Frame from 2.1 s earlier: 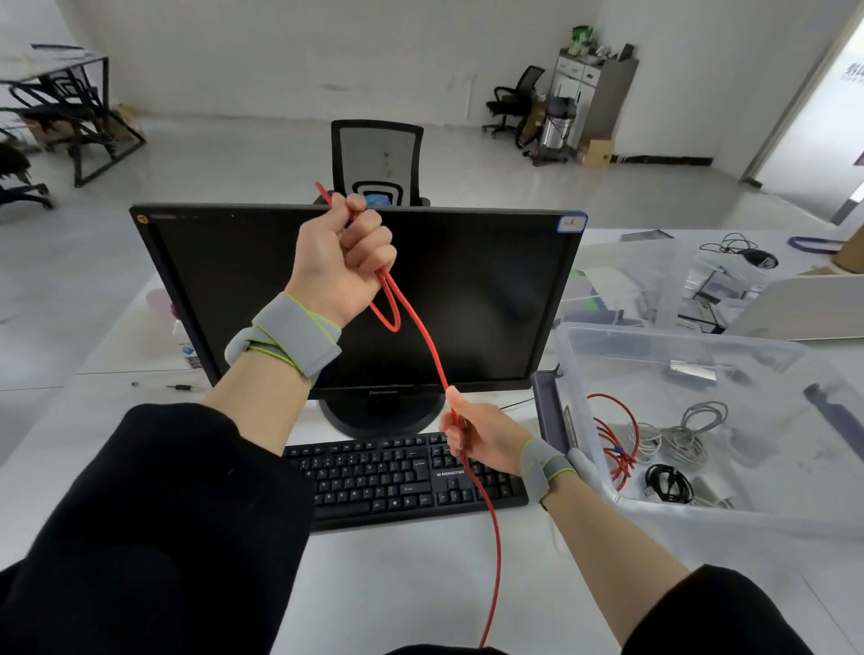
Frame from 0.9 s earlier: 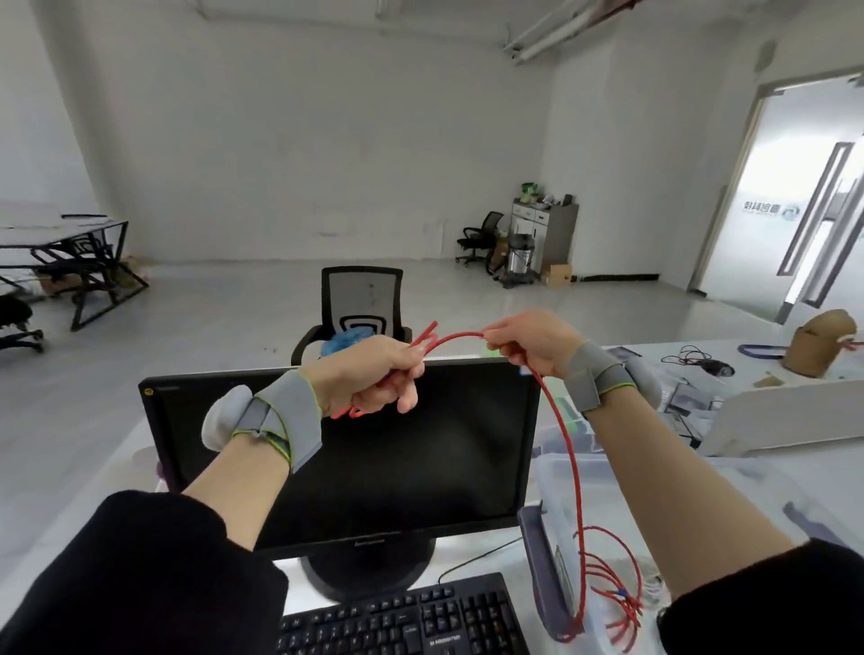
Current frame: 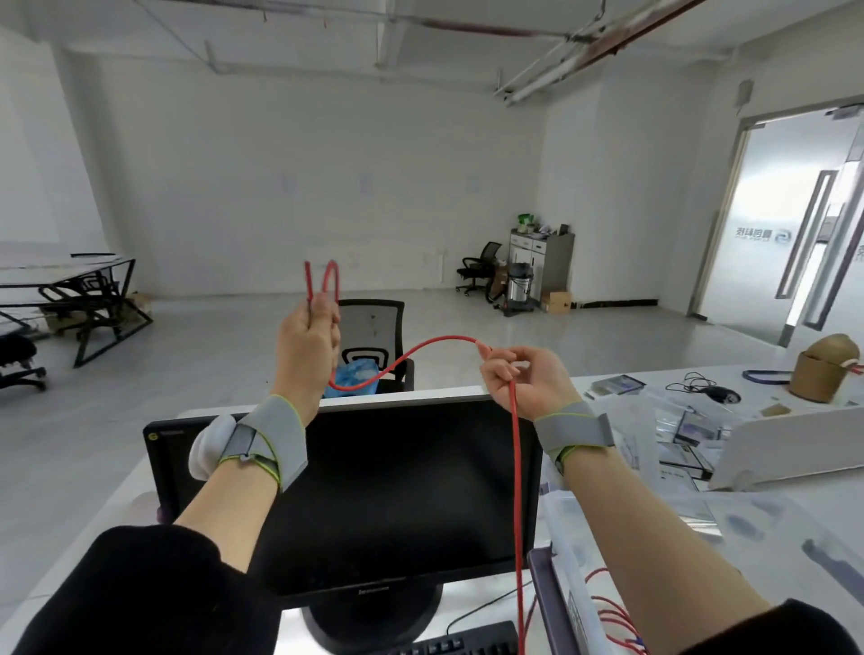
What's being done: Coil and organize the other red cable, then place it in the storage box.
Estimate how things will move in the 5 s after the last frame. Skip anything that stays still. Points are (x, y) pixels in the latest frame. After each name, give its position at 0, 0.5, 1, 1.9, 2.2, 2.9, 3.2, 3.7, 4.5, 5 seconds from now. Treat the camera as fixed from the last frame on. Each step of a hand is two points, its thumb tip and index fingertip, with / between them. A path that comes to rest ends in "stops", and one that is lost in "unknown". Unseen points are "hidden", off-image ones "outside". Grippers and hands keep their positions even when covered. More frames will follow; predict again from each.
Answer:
red cable: (425, 343) (395, 380) (406, 369) (372, 364) (356, 357) (389, 384) (394, 367) (365, 393) (347, 392) (414, 380)
left hand: (318, 294)/(336, 318) (251, 278)/(276, 293) (332, 263)/(343, 284) (387, 336)/(412, 361) (357, 313)/(374, 333) (402, 338)/(386, 369) (442, 390)/(424, 421) (415, 373)/(437, 393) (316, 339)/(337, 354) (365, 336)/(362, 381)
right hand: (490, 354)/(474, 343) (479, 423)/(480, 444) (496, 421)/(499, 437) (397, 378)/(385, 399) (370, 397)/(379, 458) (477, 447)/(510, 447) (494, 409)/(511, 417) (434, 349)/(434, 377) (411, 423)/(420, 420) (430, 408)/(382, 443)

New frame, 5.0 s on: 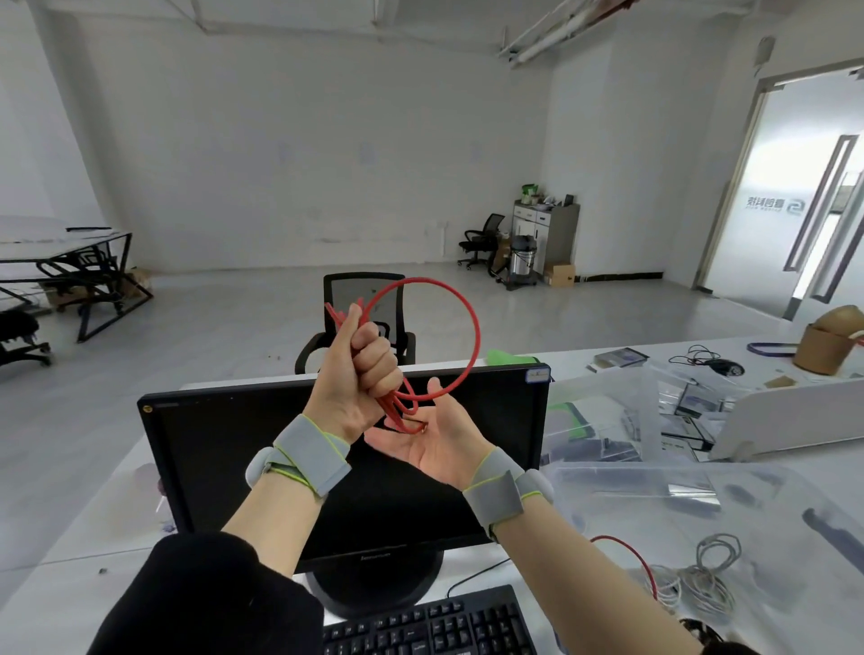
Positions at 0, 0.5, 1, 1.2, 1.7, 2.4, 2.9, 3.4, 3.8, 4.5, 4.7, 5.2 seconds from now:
red cable: (412, 351) (409, 359) (389, 361) (395, 368) (404, 380) (422, 382) (391, 367) (358, 372) (395, 429) (404, 536) (406, 531) (415, 547)
left hand: (360, 304)/(357, 351) (338, 314)/(360, 356) (342, 341)/(351, 357) (350, 354)/(369, 370) (363, 354)/(377, 373) (386, 348)/(397, 370) (339, 331)/(357, 359) (304, 353)/(328, 374) (341, 409)/(358, 434) (342, 525)/(370, 542) (337, 522)/(374, 528) (333, 520)/(375, 524)
right hand: (429, 379)/(380, 415) (476, 341)/(450, 376) (444, 344)/(418, 360) (455, 344)/(432, 361) (464, 362)/(453, 364) (492, 363)/(439, 398) (443, 411)/(438, 381) (452, 406)/(457, 398) (467, 419)/(434, 445) (455, 525)/(430, 532) (460, 515)/(434, 532) (473, 523)/(446, 546)

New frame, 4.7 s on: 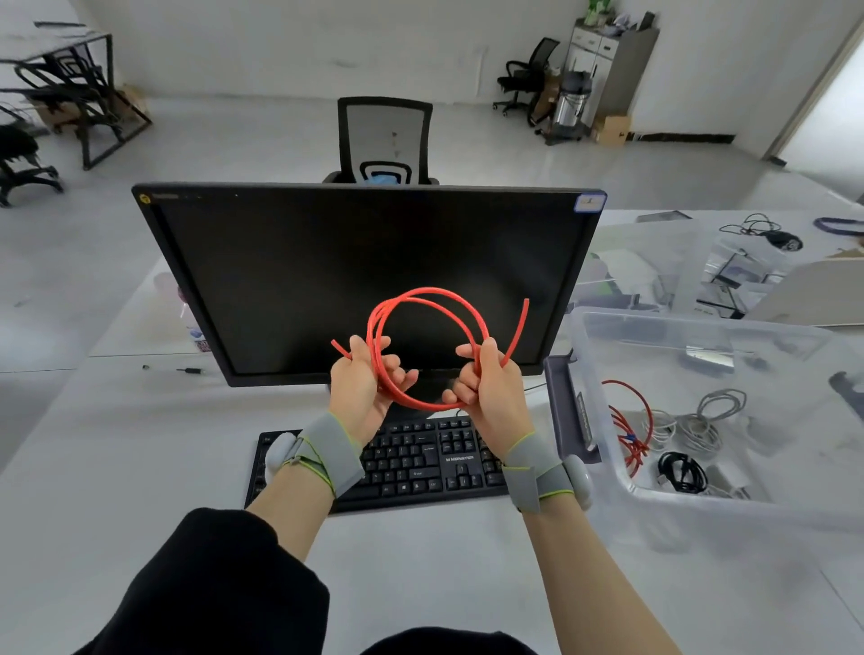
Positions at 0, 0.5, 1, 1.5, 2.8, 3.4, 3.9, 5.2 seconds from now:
red cable: (427, 348) (434, 364) (472, 375) (500, 379) (444, 361) (473, 366) (439, 383) (466, 393)
left hand: (356, 335)/(394, 343) (352, 334)/(395, 340) (390, 340)/(425, 364) (441, 360)/(453, 366) (400, 357)/(431, 350) (417, 341)/(419, 320) (408, 388)/(389, 404) (425, 375)/(415, 390)
right hand: (483, 338)/(455, 351) (496, 348)/(466, 366) (527, 363)/(506, 383) (555, 368)/(532, 385) (498, 335)/(482, 366) (536, 343)/(512, 362) (477, 344)/(466, 374) (514, 357)/(501, 395)

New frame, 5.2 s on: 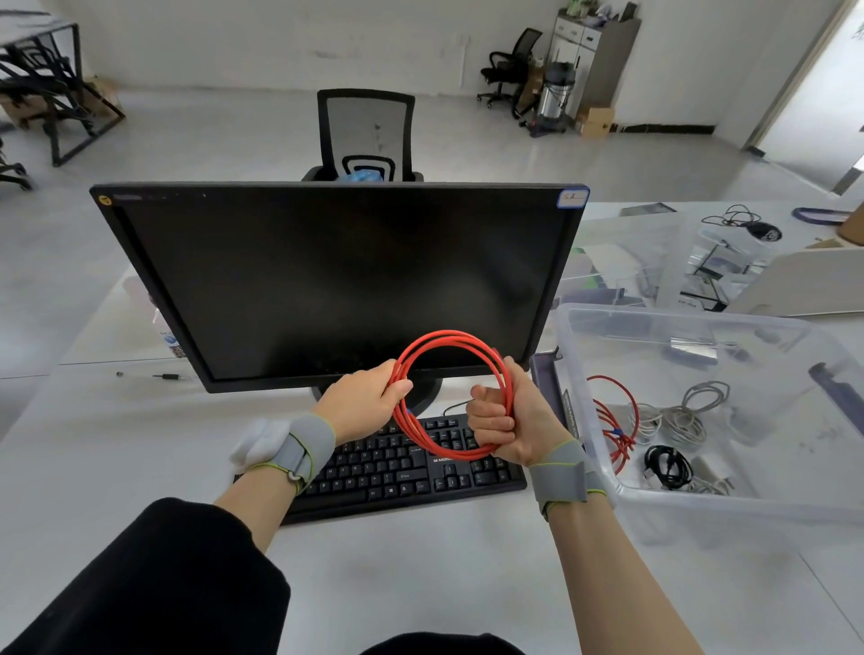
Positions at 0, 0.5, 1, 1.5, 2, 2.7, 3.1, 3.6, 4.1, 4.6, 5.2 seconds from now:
red cable: (451, 394) (449, 407) (441, 411) (433, 397) (431, 389) (450, 388) (441, 401) (435, 410) (422, 411) (438, 375) (662, 337)
left hand: (408, 377)/(399, 393) (405, 379)/(396, 389) (398, 377)/(389, 388) (385, 374)/(378, 386) (385, 369)/(378, 388) (411, 387)/(403, 409) (400, 392)/(391, 416) (392, 392)/(384, 409) (382, 385)/(370, 401) (398, 369)/(376, 397) (598, 333)/(590, 333)
right hand: (499, 356)/(486, 396) (483, 388)/(470, 390) (463, 390)/(441, 397) (479, 358)/(443, 383) (470, 351)/(442, 368) (475, 337)/(491, 331) (471, 351)/(474, 356) (492, 349)/(455, 382) (472, 362)/(453, 381) (473, 322)/(455, 336) (703, 296)/(693, 301)

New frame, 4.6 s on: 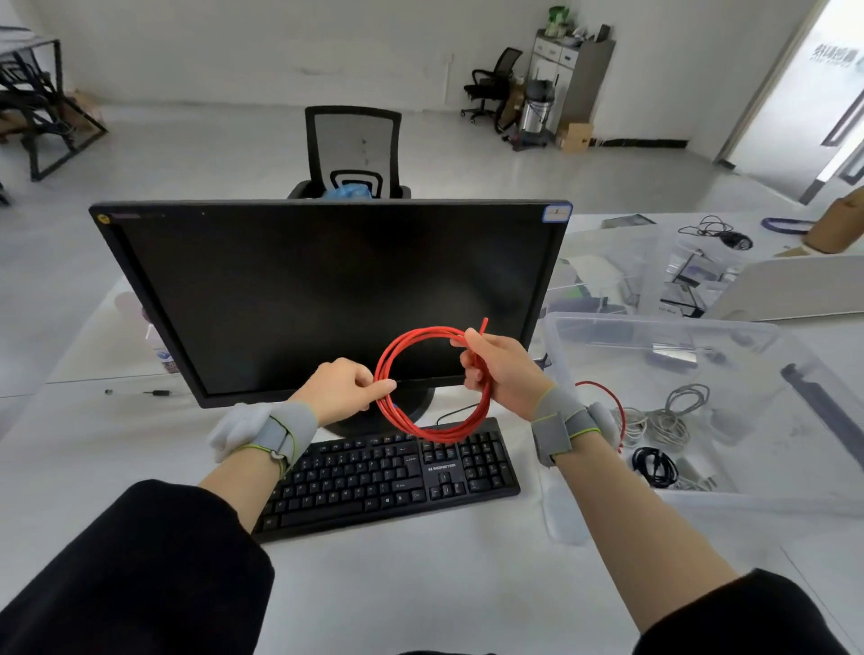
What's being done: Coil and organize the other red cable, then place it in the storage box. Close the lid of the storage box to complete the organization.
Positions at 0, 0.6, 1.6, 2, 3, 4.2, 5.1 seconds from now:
red cable: (433, 384) (638, 343) (581, 438) (589, 434) (585, 444) stops
clear plastic box lid: (607, 273) (607, 273) (607, 273) (607, 273) (575, 287) (736, 284) (672, 359)
left hand: (394, 379)/(374, 406) (585, 340)/(577, 339) (561, 411)/(557, 404) (567, 403)/(561, 396) (561, 260)/(549, 235) (732, 262)/(734, 243) (687, 350)/(674, 352)
right hand: (466, 331)/(449, 346) (680, 303)/(671, 308) (607, 407)/(609, 418) (617, 404)/(632, 406) (608, 248)/(595, 228) (824, 254)/(813, 261) (695, 341)/(670, 315)

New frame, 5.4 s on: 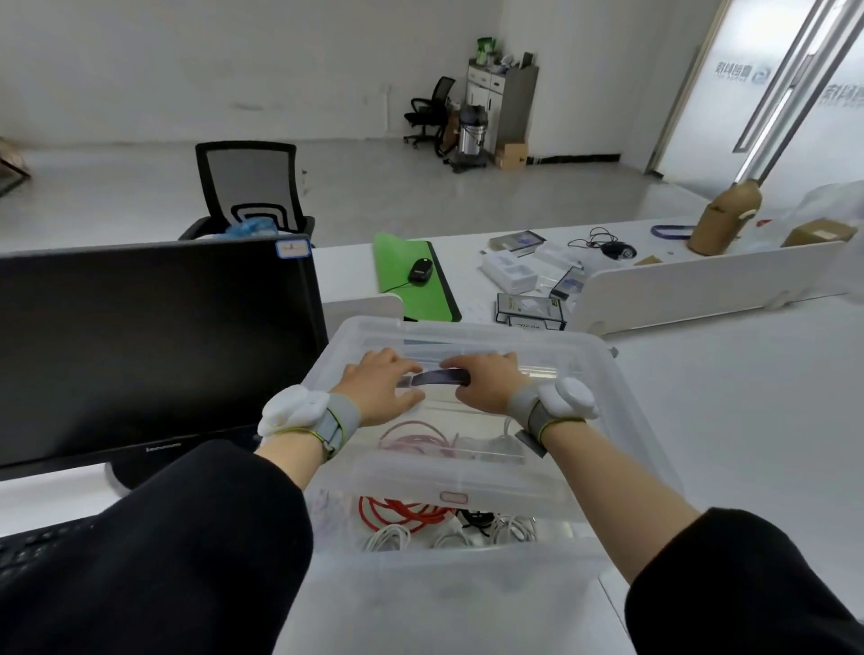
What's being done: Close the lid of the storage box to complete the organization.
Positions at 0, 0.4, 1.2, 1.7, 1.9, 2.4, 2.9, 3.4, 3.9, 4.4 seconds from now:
clear plastic box lid: (452, 402) (473, 427) (481, 436) (488, 439) (486, 440) (488, 441) (492, 439) (468, 442) stops
left hand: (424, 386)/(423, 361) (443, 401)/(434, 386) (433, 406)/(436, 397) (331, 391)/(298, 421) (332, 395)/(315, 429) (341, 408)/(335, 418) (338, 401)/(305, 375) (489, 405)/(475, 372) (505, 412)/(489, 375) (506, 413)/(490, 376)
right hand: (462, 382)/(437, 358) (466, 400)/(441, 379) (465, 417)/(440, 393) (348, 394)/(345, 370) (348, 395)/(346, 366) (360, 388)/(358, 359) (382, 390)/(363, 355) (589, 373)/(603, 363) (583, 368)/(613, 391) (590, 371)/(617, 384)

